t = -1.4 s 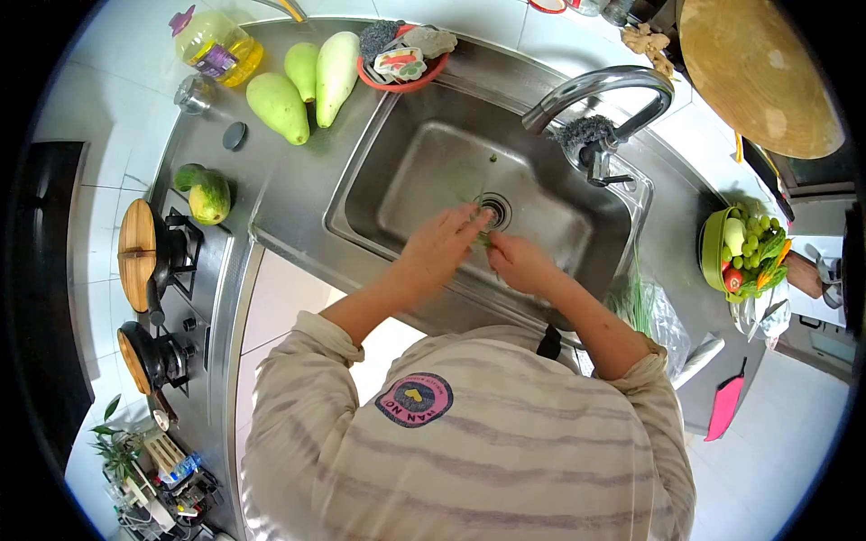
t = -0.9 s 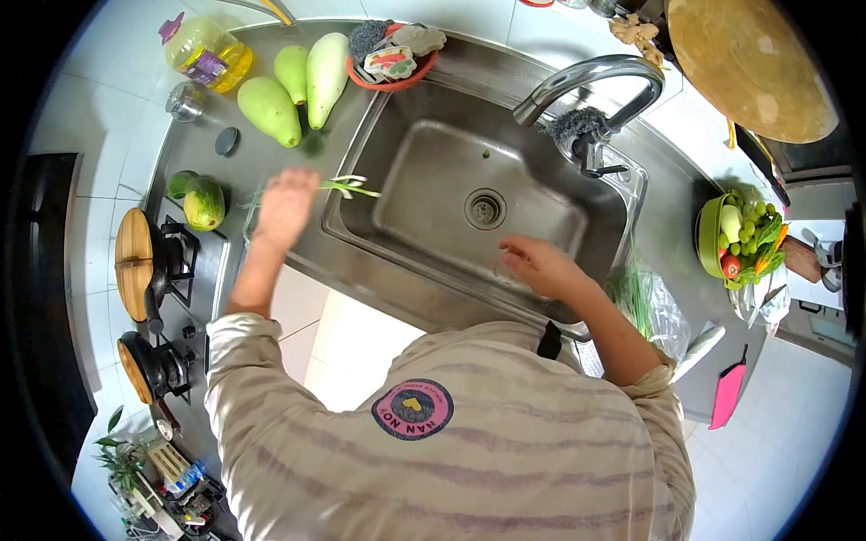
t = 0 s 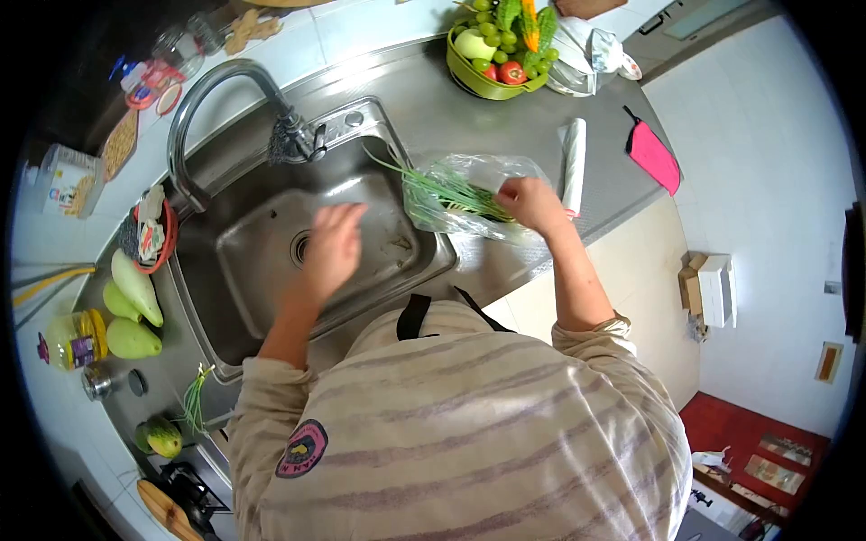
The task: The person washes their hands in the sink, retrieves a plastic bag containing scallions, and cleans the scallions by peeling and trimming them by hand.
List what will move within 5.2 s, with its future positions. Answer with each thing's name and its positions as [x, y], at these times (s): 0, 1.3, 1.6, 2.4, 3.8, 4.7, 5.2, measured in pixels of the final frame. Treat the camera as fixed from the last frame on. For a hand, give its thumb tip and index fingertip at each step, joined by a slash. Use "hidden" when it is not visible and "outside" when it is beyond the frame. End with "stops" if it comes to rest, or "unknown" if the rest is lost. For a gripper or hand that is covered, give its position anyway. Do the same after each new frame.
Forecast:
single scallion: hidden hidden hidden [537, 150] [399, 218] [352, 216] [332, 220]
left hand: [350, 238]/[363, 207] [455, 247]/[471, 245] [449, 250]/[464, 248] [507, 220]/[505, 204] [394, 211]/[397, 205] [360, 222]/[357, 201] [346, 217]/[352, 201]
right hand: [498, 197]/[503, 187] [504, 232]/[503, 226] [542, 209]/[542, 206] [539, 172]/[532, 175] [394, 200]/[388, 187] [355, 185]/[353, 163] [363, 182]/[362, 173]

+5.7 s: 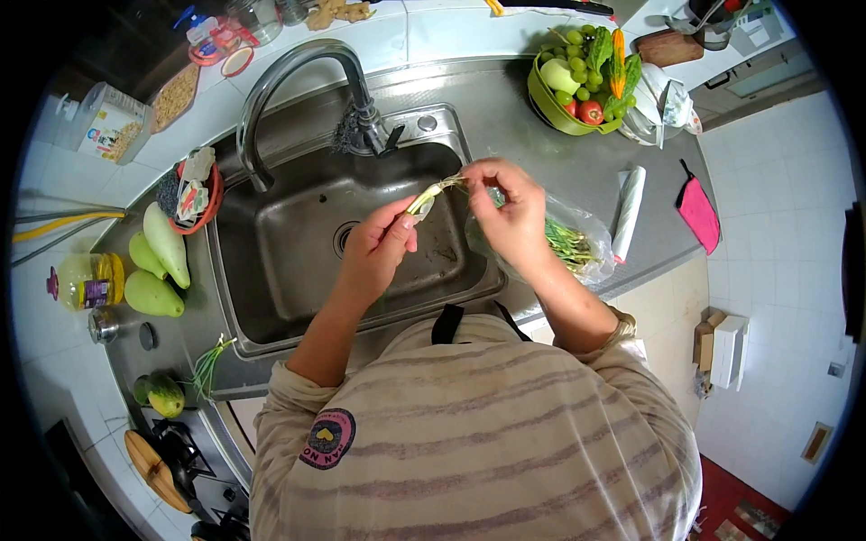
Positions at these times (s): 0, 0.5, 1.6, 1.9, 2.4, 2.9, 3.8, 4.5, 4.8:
single scallion: [406, 216] [410, 219] [398, 225] [389, 232] [392, 241] [369, 240] [160, 351] [203, 370] hidden
left hand: [410, 221]/[421, 204] [412, 217]/[419, 191] [391, 229]/[400, 235] [387, 232]/[388, 224] [425, 242]/[415, 237] [339, 176]/[357, 191] [191, 335]/[189, 328] [268, 272]/[255, 250] [473, 255]/[491, 245]
right hand: [468, 185]/[467, 179] [450, 203]/[448, 200] [477, 191]/[453, 159] [445, 227]/[433, 202] [437, 243]/[441, 233] [419, 205]/[419, 186] [424, 273]/[416, 262] [586, 208]/[580, 205] [573, 257]/[574, 252]

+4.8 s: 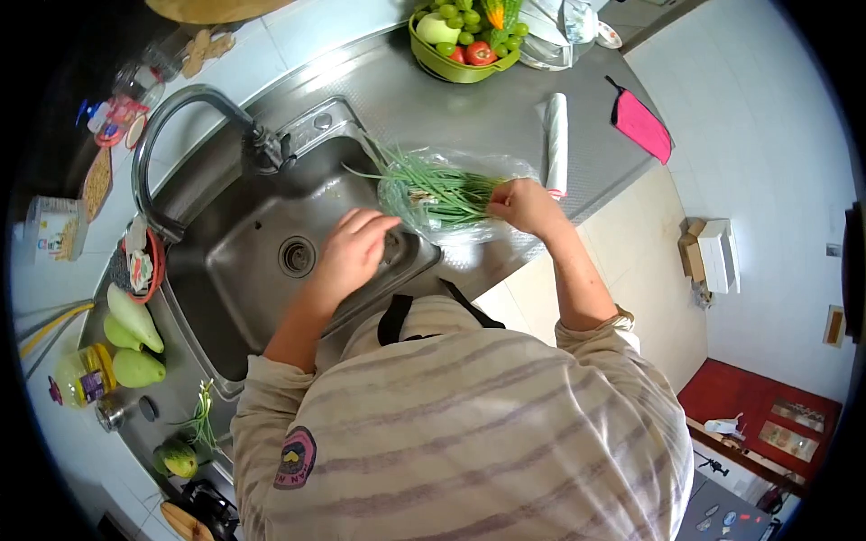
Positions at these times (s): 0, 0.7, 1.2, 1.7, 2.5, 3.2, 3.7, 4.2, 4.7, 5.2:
single scallion: hidden hidden hidden [524, 224] [501, 217] [372, 169] [306, 219] [294, 231] [286, 237] [282, 249]
left hand: [376, 235]/[390, 219] [452, 234]/[477, 226] [451, 233]/[473, 224] [451, 234]/[469, 225] [448, 247]/[468, 242] [405, 192]/[419, 166] [344, 218]/[345, 187] [341, 225]/[335, 212] [335, 233]/[331, 219] [343, 238]/[338, 223]
right hand: [495, 205]/[496, 199] [514, 198]/[513, 198] [516, 206]/[513, 203] [539, 186]/[541, 178] [541, 212]/[546, 211] [448, 191]/[415, 211] [409, 209]/[400, 201] [386, 216]/[384, 200] [374, 208]/[374, 192] [366, 218]/[365, 203]

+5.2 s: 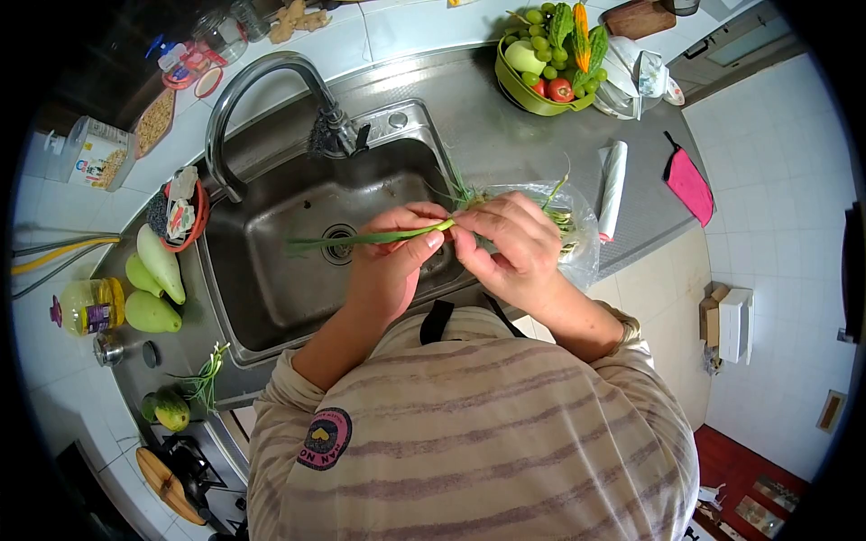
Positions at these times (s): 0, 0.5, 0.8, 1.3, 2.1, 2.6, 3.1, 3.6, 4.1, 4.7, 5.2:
single scallion: [377, 238] [378, 236] [378, 227] [359, 228] [358, 221] [357, 217] [346, 234] [350, 223] [338, 254] [331, 255] [328, 263]
left hand: [432, 241]/[432, 227] [428, 242]/[428, 228] [406, 235]/[408, 223] [400, 240]/[398, 227] [409, 245]/[409, 238] [409, 249]/[411, 241] [412, 253]/[415, 243] [411, 263]/[420, 252] [412, 262]/[418, 251] [376, 259]/[372, 249] [396, 260]/[389, 248]
right hand: [459, 228]/[466, 215] [473, 223]/[480, 217] [497, 204]/[499, 198] [450, 237]/[449, 218] [451, 251]/[446, 244] [450, 254]/[446, 249] [446, 254]/[448, 246] [446, 263]/[443, 255] [446, 236]/[453, 233] [453, 235]/[449, 224] [458, 214]/[462, 211]

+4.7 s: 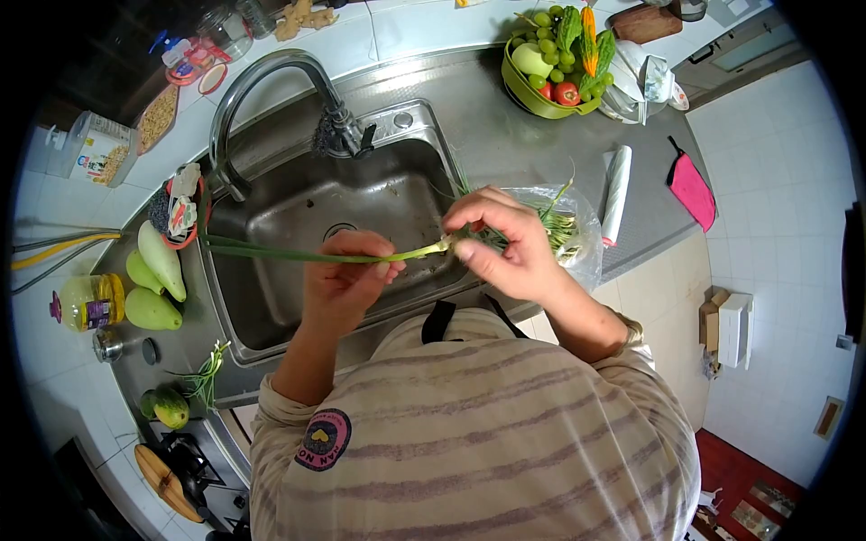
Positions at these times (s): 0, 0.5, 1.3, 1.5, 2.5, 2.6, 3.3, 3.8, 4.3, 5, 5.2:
single scallion: [338, 258] [336, 266] [324, 275] [326, 272] [327, 276] [333, 279] [329, 242] [315, 238] [329, 204] [425, 174] [368, 187]
left hand: [383, 262]/[380, 252] [403, 264]/[397, 252] [385, 258]/[386, 247] [395, 261]/[398, 248] [407, 262]/[404, 253] [408, 263]/[406, 255] [389, 238]/[394, 237] [361, 229]/[359, 226] [399, 248]/[398, 245] [404, 234]/[410, 224] [396, 226]/[404, 225]
right hand: [462, 239]/[458, 228] [467, 219]/[471, 216] [443, 257]/[440, 242] [431, 259]/[430, 247] [441, 254]/[438, 247] [442, 252]/[443, 247] [447, 262]/[446, 261] [449, 236]/[440, 221] [427, 253]/[421, 245] [426, 267]/[418, 253] [426, 267]/[418, 253]

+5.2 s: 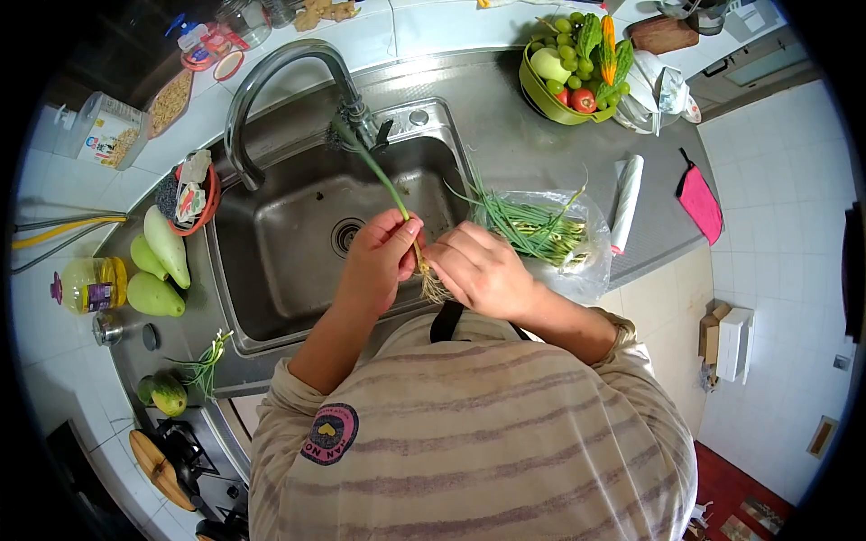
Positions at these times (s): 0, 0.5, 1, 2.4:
single scallion: [386, 183] [364, 174] [357, 185] [348, 207]
left hand: [412, 224]/[420, 223] [401, 209]/[413, 217] [401, 211]/[411, 218] [390, 216]/[397, 218]
right hand: [440, 266]/[434, 252] [441, 257]/[442, 251] [442, 252]/[444, 245] [444, 243]/[444, 229]

